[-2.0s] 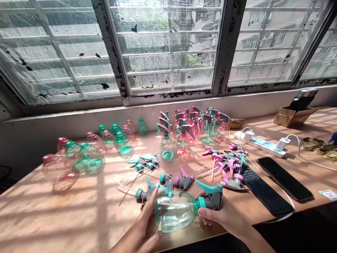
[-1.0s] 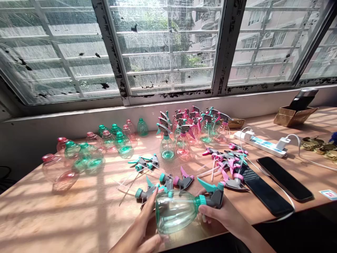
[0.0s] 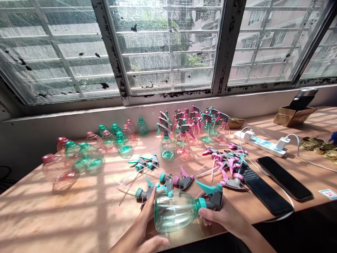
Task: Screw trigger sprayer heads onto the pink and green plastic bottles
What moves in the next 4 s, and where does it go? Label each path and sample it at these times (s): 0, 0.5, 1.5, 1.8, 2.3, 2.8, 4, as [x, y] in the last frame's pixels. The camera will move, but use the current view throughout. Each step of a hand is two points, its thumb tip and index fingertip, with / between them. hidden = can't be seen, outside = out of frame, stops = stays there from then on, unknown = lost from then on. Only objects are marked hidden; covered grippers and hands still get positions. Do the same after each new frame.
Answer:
left hand: [164, 235]/[155, 187] [162, 231]/[155, 185] [160, 228]/[157, 187] [163, 234]/[156, 189] [163, 236]/[158, 190] [165, 239]/[158, 188] [162, 230]/[156, 187]

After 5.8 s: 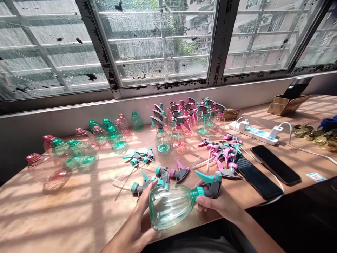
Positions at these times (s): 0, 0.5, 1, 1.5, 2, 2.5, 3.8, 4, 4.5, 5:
left hand: [159, 224]/[154, 183] [156, 223]/[150, 184] [156, 222]/[150, 184] [158, 220]/[152, 184] [157, 228]/[151, 185] [158, 233]/[149, 185] [153, 225]/[150, 188] [153, 220]/[149, 184] [152, 226]/[149, 188] [152, 228]/[148, 190]
right hand: [195, 198]/[195, 190] [196, 196]/[197, 188] [195, 196]/[197, 188] [193, 197]/[193, 190] [193, 201]/[195, 198] [193, 196]/[192, 196] [191, 197]/[193, 193] stops

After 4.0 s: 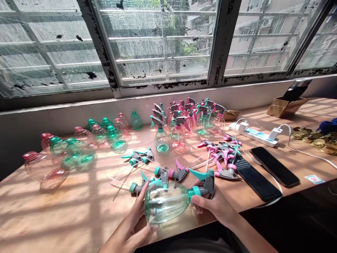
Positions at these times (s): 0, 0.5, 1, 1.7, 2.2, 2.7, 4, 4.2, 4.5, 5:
left hand: [151, 221]/[147, 184] [150, 226]/[147, 189] [150, 229]/[147, 190] [150, 228]/[147, 189] [151, 231]/[147, 189] [153, 232]/[147, 188] [150, 222]/[147, 185] [150, 227]/[144, 186] stops

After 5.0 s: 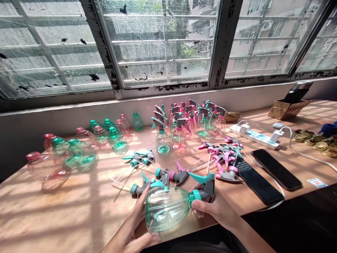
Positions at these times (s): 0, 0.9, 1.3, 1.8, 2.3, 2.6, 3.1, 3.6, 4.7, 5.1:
left hand: [153, 230]/[149, 187] [152, 232]/[146, 187] [152, 226]/[146, 184] [150, 224]/[146, 187] [154, 226]/[150, 185] [157, 236]/[151, 183] [154, 237]/[151, 187] [156, 239]/[152, 188] [153, 240]/[151, 187] [154, 244]/[149, 185]

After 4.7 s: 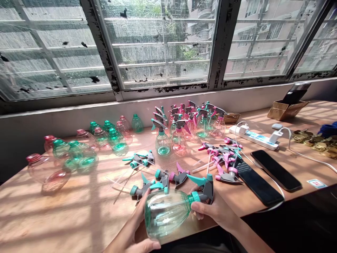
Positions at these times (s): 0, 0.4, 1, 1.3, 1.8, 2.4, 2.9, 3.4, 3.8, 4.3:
left hand: [153, 242]/[151, 189] [154, 246]/[150, 186] [153, 244]/[150, 189] [154, 232]/[150, 187] [153, 232]/[150, 187] [153, 232]/[151, 186] [152, 231]/[149, 187] [154, 238]/[151, 187] [144, 229]/[148, 187] [147, 233]/[150, 188]
right hand: [191, 204]/[192, 195] [191, 204]/[192, 196] [189, 204]/[191, 200] [190, 203]/[192, 197] [191, 203]/[192, 197] [190, 203]/[192, 197] [190, 205]/[192, 198] [190, 204]/[192, 198] [190, 204]/[192, 199] [191, 202]/[194, 202]

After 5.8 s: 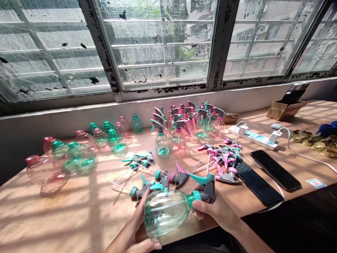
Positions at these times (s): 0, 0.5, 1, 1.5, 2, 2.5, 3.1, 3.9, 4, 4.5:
left hand: [152, 237]/[150, 188] [153, 232]/[148, 186] [150, 234]/[148, 187] [151, 229]/[148, 191] [150, 234]/[147, 192] [153, 229]/[150, 187] [151, 232]/[149, 188] [153, 232]/[150, 188] [152, 230]/[150, 186] [150, 233]/[149, 193]
right hand: [192, 201]/[193, 196] [193, 201]/[192, 195] [192, 201]/[193, 202] [192, 203]/[192, 196] [192, 201]/[193, 197] [192, 202]/[192, 197] [193, 202]/[192, 198] [192, 202]/[194, 203] [192, 201]/[194, 203] [193, 201]/[192, 199]

